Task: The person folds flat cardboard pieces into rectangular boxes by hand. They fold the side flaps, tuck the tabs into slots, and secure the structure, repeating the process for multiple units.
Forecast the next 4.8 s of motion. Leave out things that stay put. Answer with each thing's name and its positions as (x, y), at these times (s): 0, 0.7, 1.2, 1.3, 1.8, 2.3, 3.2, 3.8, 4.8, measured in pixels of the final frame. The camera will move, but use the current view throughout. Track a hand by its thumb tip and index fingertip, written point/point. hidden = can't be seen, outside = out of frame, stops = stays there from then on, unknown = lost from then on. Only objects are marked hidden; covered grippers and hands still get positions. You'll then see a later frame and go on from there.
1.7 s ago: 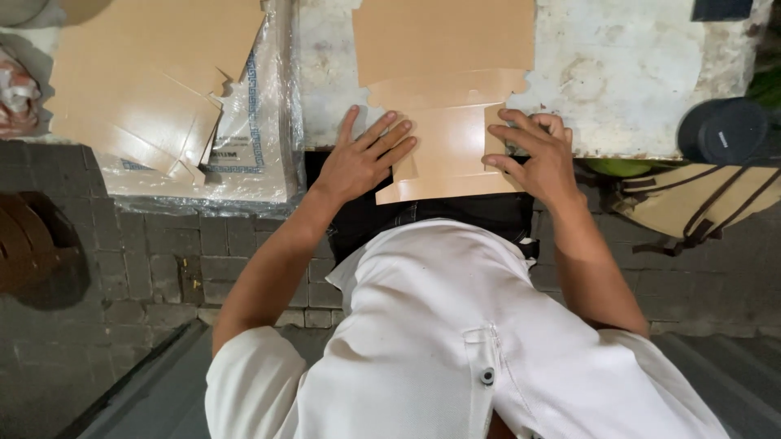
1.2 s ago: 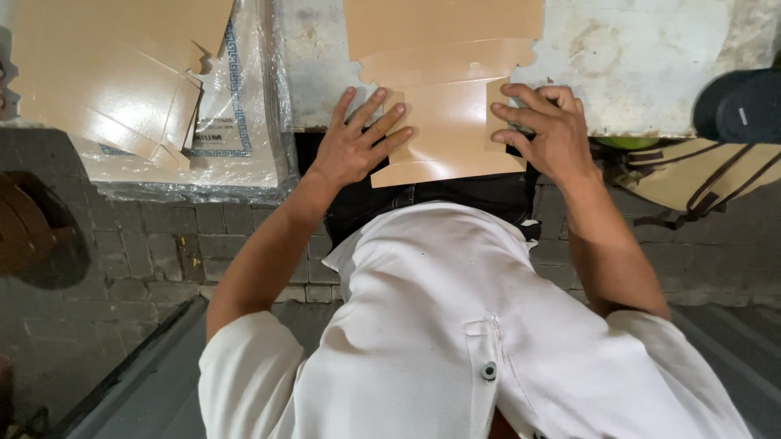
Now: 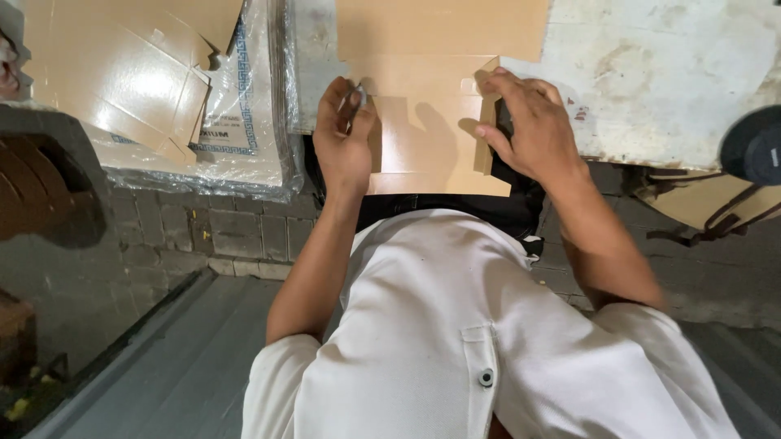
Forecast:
left hand: (366, 104)/(343, 80) (370, 91)/(386, 76) (333, 62)/(318, 39) (340, 55)/(320, 33) (365, 49)/(376, 31) (402, 45)/(410, 6) outside outside (355, 7)/outside
right hand: (474, 126)/(485, 77) (472, 121)/(476, 74) (554, 59)/(581, 27) (542, 59)/(576, 22) (521, 38)/(530, 4) (494, 32)/outside (498, 6)/outside outside (450, 42)/outside

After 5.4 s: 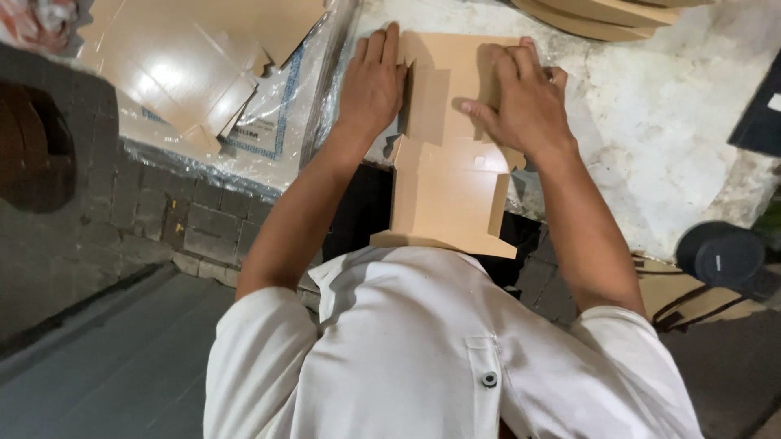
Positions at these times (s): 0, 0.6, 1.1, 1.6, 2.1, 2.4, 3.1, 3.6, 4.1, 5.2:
brown cardboard box blank: (451, 146) (447, 150) (447, 160) (447, 166) (420, 122) (415, 137) (412, 155) (409, 161) (418, 161) (409, 165)
left hand: (403, 62)/(394, 24) (381, 50)/(390, 36) (426, 92)/(425, 61) (418, 77)/(404, 108) (334, 22)/(339, 51) (322, 136)/(320, 132) (340, 216)/(353, 210) (359, 222)/(362, 209) (370, 221)/(372, 219) (355, 218)/(360, 217)
right hand: (459, 101)/(490, 49) (441, 44)/(442, 34) (439, 62)/(439, 53) (440, 67)/(439, 49) (525, 124)/(544, 90) (515, 217)/(527, 198) (480, 216)/(490, 214) (471, 227)/(474, 217) (460, 222)/(478, 211) (446, 225)/(445, 219)

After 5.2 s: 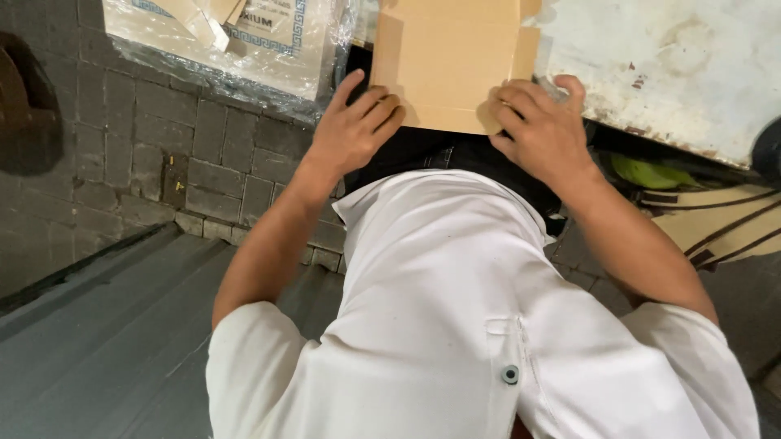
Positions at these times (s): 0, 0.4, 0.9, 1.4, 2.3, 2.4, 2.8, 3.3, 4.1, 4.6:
brown cardboard box blank: (456, 34) (476, 21) (481, 23) (481, 21) outside (475, 0) outside (484, 9) outside outside
left hand: (390, 111)/(396, 111) (435, 96)/(412, 94) (431, 76)/(419, 72) (466, 91)/(477, 77) (396, 91)/(430, 26) (392, 93)/(425, 21) (420, 71)/outside (374, 99)/(427, 21) (399, 19)/outside outside
right hand: (494, 121)/(495, 110) (519, 96)/(523, 99) (524, 87)/(545, 86) (489, 111)/(492, 75) (536, 127)/(517, 18) (540, 111)/(520, 19) (563, 53)/(549, 29) (577, 56)/outside outside (544, 16)/(559, 10)

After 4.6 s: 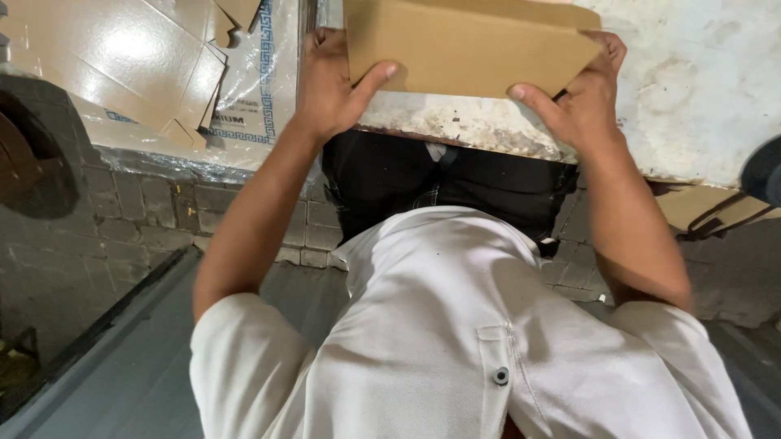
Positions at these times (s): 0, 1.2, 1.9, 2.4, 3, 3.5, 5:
brown cardboard box blank: (470, 44) (445, 88) (465, 44) (461, 16) (450, 85) (452, 116) (469, 1)
left hand: (391, 63)/(386, 52) (392, 157)/(387, 127) (400, 118)/(374, 109) (399, 61)/(372, 55) (386, 117)/(390, 102) (391, 170)/(395, 144) (372, 108)/(355, 23)
right hand: (513, 85)/(529, 73) (509, 150)/(527, 86) (511, 99)/(530, 62) (499, 51)/(548, 64) (514, 109)/(515, 81) (519, 112)/(523, 64) (543, 46)/(553, 53)

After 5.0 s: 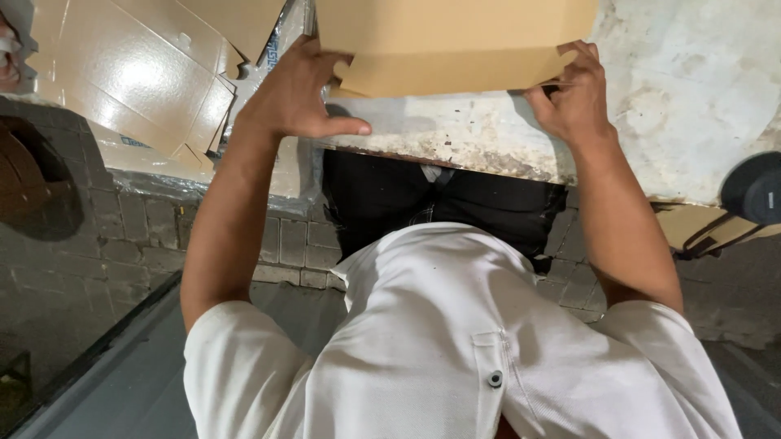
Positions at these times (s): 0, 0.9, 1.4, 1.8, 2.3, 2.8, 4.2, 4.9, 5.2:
brown cardboard box blank: (458, 39) (456, 80) (455, 81) (458, 88) (479, 175) (470, 141) (398, 134) (411, 155) (400, 172)
left hand: (370, 134)/(355, 58) (386, 133)/(367, 145) (407, 132)/(373, 140) (381, 166)/(384, 160) (344, 134)/(370, 136) (323, 154)/(334, 138) (471, 127)/(494, 99) (462, 155)/(463, 162) (475, 156)/(479, 160)
right hand: (527, 78)/(537, 84) (510, 120)/(535, 128) (485, 128)/(544, 98) (540, 131)/(550, 128) (622, 122)/(585, 85) (633, 142)/(645, 126) (520, 103)/(527, 85) (542, 120)/(533, 110) (490, 147)/(495, 130)

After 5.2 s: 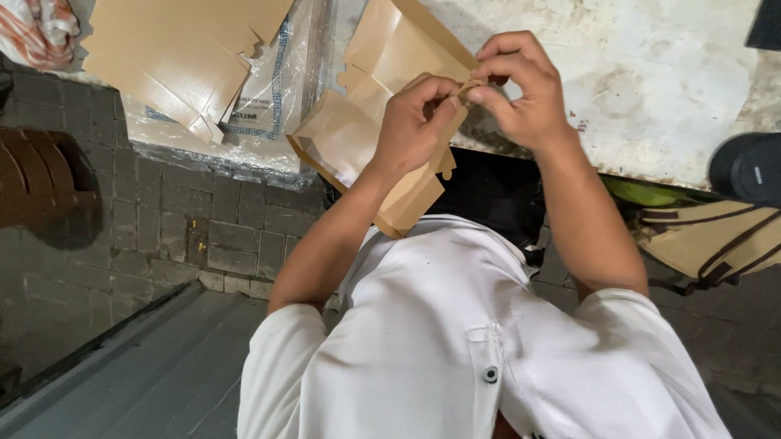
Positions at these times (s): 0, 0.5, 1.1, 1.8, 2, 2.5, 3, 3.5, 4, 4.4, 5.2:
brown cardboard box blank: (388, 112) (386, 112) (385, 112) (386, 111) (385, 110) (381, 112) (375, 109) (435, 98) (454, 107) (457, 91) (470, 126)
left hand: (457, 99)/(461, 103) (454, 104)/(458, 108) (455, 102)/(454, 111) (454, 97)/(455, 100) (453, 97)/(451, 90) (454, 99)/(452, 91) (458, 100)/(463, 92) (388, 28)/outside (406, 23)/outside (410, 32)/(390, 12) (456, 83)/(464, 79)
right hand: (468, 86)/(474, 72) (477, 93)/(480, 89) (475, 87)/(478, 92) (470, 85)/(475, 81) (464, 90)/(487, 56) (468, 96)/(477, 75) (465, 87)/(469, 68) (547, 67)/(541, 56) (556, 55)/(546, 37) (511, 93)/(506, 86) (538, 109)/(514, 84)

